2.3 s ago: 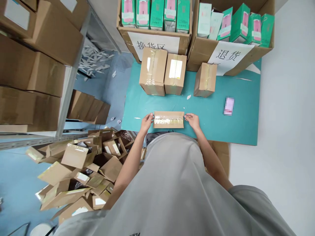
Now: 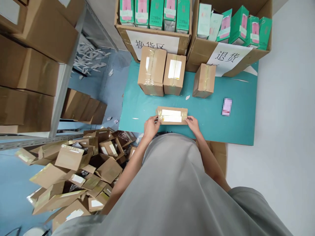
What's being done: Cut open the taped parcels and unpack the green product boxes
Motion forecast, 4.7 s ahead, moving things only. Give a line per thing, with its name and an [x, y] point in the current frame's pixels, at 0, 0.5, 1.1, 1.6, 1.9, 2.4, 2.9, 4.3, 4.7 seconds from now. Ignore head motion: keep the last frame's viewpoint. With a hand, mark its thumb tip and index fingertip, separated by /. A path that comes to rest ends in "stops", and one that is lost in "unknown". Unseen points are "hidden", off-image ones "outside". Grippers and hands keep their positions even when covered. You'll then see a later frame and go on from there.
long narrow cardboard parcel: [173, 116] [180, 115] [159, 117] [153, 119] [167, 117] [168, 118] [168, 118] [171, 117] [174, 117]
large taped cardboard parcel: [152, 70] [152, 70] [152, 70] [152, 70] [152, 70] [152, 70] [151, 68] [141, 73] [141, 73]
medium cardboard parcel with white label: [174, 73] [174, 73] [174, 73] [174, 73] [174, 73] [174, 73] [173, 71] [164, 71] [164, 71]
small taped cardboard parcel: [204, 80] [204, 80] [204, 80] [204, 80] [204, 80] [204, 80] [193, 78] [181, 76] [181, 76]
left hand: [162, 120]/[161, 116] [184, 122]/[181, 118] [148, 125]/[146, 121] unknown
right hand: [185, 117]/[185, 118] [194, 117]/[192, 118] [171, 118]/[171, 117] [145, 132]/[146, 121] [179, 118]/[180, 116] [192, 108]/[194, 106] [191, 85]/[196, 83] [185, 118]/[184, 117] [188, 119]/[186, 116]

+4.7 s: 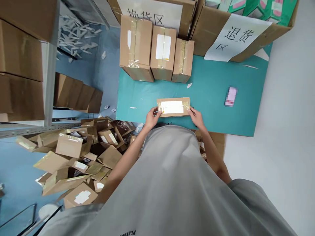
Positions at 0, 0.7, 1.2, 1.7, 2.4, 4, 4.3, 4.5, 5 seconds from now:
long narrow cardboard parcel: [174, 107] [173, 109] [172, 108] [172, 108] [173, 109] [183, 105] stops
black and yellow utility knife: [197, 115] [203, 111] [167, 109] [167, 109] [192, 107] [201, 106] [205, 105] [193, 109] [180, 113]
left hand: [162, 110]/[159, 107] [164, 113]/[163, 106] [165, 112]/[164, 105] [165, 113]/[164, 105] [164, 112]/[163, 105] [172, 111]/[169, 102] [171, 101]/[171, 98] [176, 101]/[173, 100] [176, 102]/[173, 101]
right hand: [188, 109]/[186, 106] [201, 107]/[202, 103] [167, 110]/[165, 107] [168, 110]/[165, 108] [178, 110]/[179, 111] [193, 103]/[196, 105] [197, 103]/[198, 106] [190, 109]/[190, 108] [178, 114]/[175, 111]

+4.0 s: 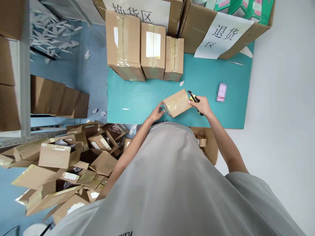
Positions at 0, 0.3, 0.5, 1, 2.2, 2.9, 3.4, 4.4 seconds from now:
black and yellow utility knife: [195, 102] [199, 101] [188, 106] [175, 111] [174, 116] [193, 110] [193, 110] [189, 107]
left hand: [167, 110]/[163, 101] [165, 100]/[164, 97] [170, 99]/[167, 99] [171, 100]/[167, 100] [169, 101]/[166, 101] [171, 109]/[167, 98] [187, 109]/[191, 105] [186, 108]/[190, 104]
right hand: [187, 101]/[190, 102] [192, 100]/[192, 103] [185, 107]/[184, 105] [173, 112]/[170, 109] [175, 120]/[171, 118] [192, 110]/[189, 107] [193, 111]/[192, 104] [190, 110]/[190, 100]

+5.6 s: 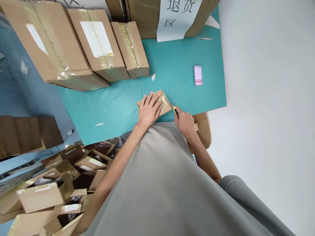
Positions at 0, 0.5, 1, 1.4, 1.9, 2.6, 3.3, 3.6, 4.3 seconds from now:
long narrow cardboard parcel: [155, 106] [137, 112] [152, 107] [154, 108] [154, 108] [155, 107] [148, 109] [143, 108] [154, 99]
black and yellow utility knife: [176, 111] [164, 105] [159, 108] [154, 110] [150, 112] [180, 101] [174, 108] [168, 107] [167, 91]
left hand: [162, 107]/[165, 101] [124, 124]/[122, 115] [141, 114]/[138, 110] [142, 115]/[137, 107] [141, 115]/[140, 108] [141, 115]/[140, 108] [131, 115]/[128, 110] [126, 118]/[122, 111] [136, 99]/[135, 94]
right hand: [176, 113]/[176, 106] [158, 101]/[157, 102] unknown

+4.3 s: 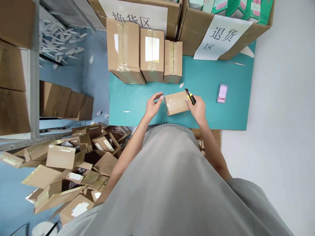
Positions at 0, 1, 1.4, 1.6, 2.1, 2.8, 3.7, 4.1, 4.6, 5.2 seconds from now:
black and yellow utility knife: [191, 98] [169, 109] [171, 117] [172, 117] [191, 108] [195, 108] [198, 106] [196, 106] [194, 106] [197, 109]
left hand: [164, 98]/[163, 95] [167, 100]/[167, 98] [167, 100]/[167, 98] [166, 99]/[167, 97] [166, 103]/[167, 97] [182, 111]/[185, 103] [183, 111]/[185, 103] [183, 111]/[185, 103] [182, 111]/[185, 104] [164, 113]/[159, 97]
right hand: [188, 99]/[189, 97] [170, 112]/[170, 112] [174, 121]/[171, 121] [173, 120]/[172, 119] [189, 108]/[188, 103] [192, 109]/[193, 104] [194, 108]/[193, 103] [193, 108]/[193, 101] [193, 110]/[192, 106] [198, 104]/[199, 102]

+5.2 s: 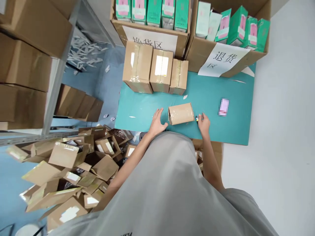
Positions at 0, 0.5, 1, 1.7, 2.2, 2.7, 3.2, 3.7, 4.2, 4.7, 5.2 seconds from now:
long narrow cardboard parcel: [181, 114] [181, 113] [189, 110] [171, 114] [171, 113] [170, 115] [172, 114] stops
crumpled printed paper: hidden hidden hidden hidden [171, 117] [171, 117] [171, 117] [171, 117] [170, 117] [170, 118] [140, 106]
left hand: [167, 122]/[164, 107] [167, 117]/[168, 108] [174, 116]/[173, 114] [158, 115]/[156, 114] [157, 120]/[156, 120] [161, 124]/[159, 112] [168, 120]/[168, 118] [162, 120]/[157, 110] [167, 118]/[167, 109] [164, 118]/[169, 112] [142, 108]/[142, 101]
right hand: [199, 116]/[201, 113] [187, 110]/[191, 106] [205, 111]/[202, 112] [182, 118]/[183, 109] [184, 106]/[186, 104] [184, 108]/[183, 103] [179, 117]/[185, 105] [187, 122]/[187, 115] [174, 120]/[174, 115] [174, 118]/[170, 113] [149, 102]/[146, 101]

